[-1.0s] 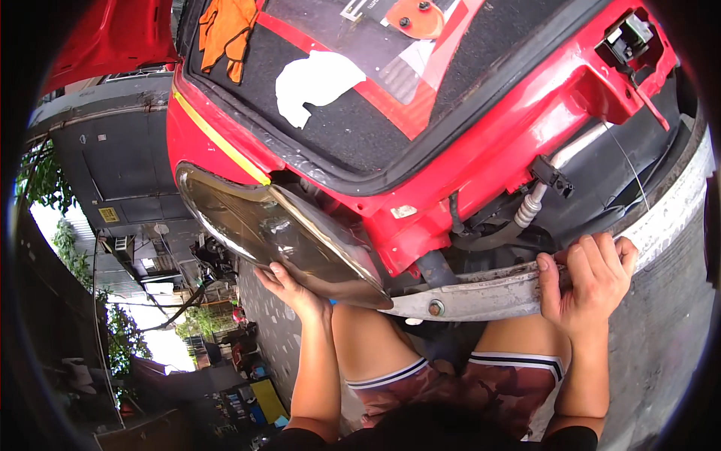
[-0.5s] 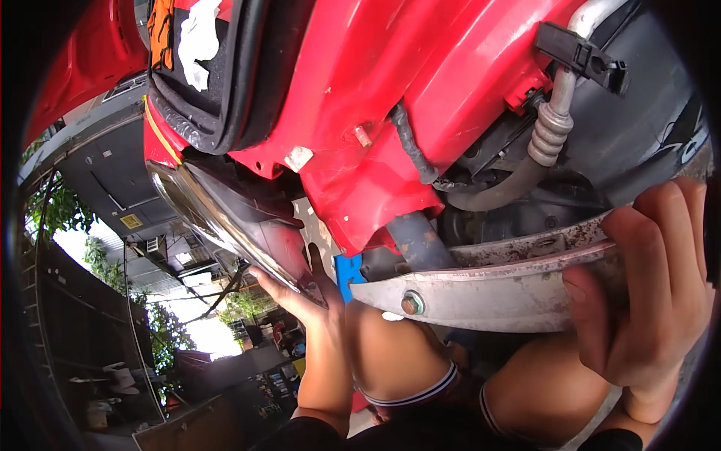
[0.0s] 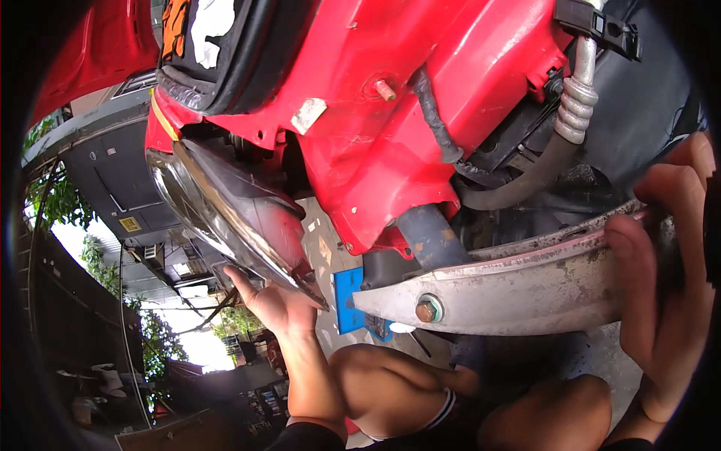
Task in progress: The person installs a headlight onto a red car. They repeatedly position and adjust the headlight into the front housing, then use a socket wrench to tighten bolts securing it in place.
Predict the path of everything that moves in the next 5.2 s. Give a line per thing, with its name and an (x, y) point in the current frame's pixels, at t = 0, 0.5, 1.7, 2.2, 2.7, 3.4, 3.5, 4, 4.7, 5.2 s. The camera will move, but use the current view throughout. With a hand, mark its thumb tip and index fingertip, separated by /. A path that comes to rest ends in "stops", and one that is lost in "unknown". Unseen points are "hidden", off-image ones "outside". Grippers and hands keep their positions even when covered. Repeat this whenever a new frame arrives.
smoked car headlight assembly: (231, 220) (213, 211) (217, 246) (224, 244) (219, 221) (225, 214) (228, 213) (239, 218) (234, 201) (222, 196)
left hand: (228, 263)/(253, 225) (225, 265)/(242, 232) (205, 281)/(215, 251) (211, 276)/(215, 249) (225, 282)/(218, 257) (218, 271)/(243, 237) (221, 271)/(247, 240) (191, 248)/(205, 232) (207, 232)/(215, 228) (210, 220)/(215, 228)
right hand: (552, 250)/(601, 172) (259, 275)/(281, 195) (329, 285)/(286, 235) (332, 324)/(326, 255) (311, 317)/(275, 237) (310, 298)/(273, 201) (286, 302)/(276, 194) (291, 287)/(294, 167) (327, 263)/(325, 155) (324, 244)/(336, 134)

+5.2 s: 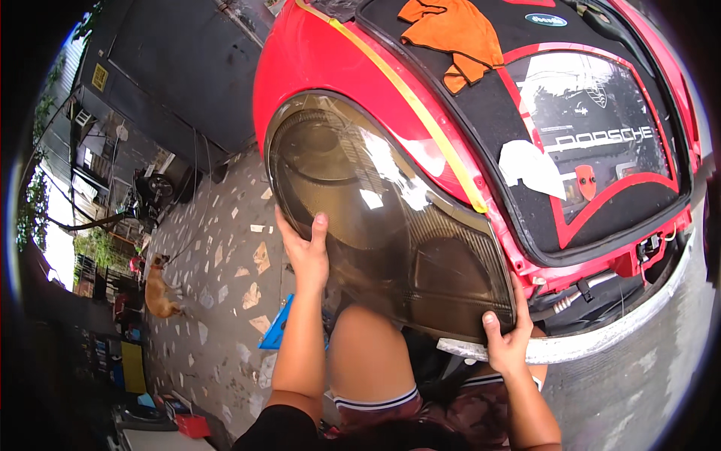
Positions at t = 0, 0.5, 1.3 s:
smoked car headlight assembly: (383, 220) (385, 220) (400, 245)
left hand: (324, 214)/(280, 206) (297, 118)/(261, 123) (398, 153)/(361, 102)
right hand: (487, 313)/(513, 273) (486, 298)/(511, 265) (494, 296)/(499, 279)

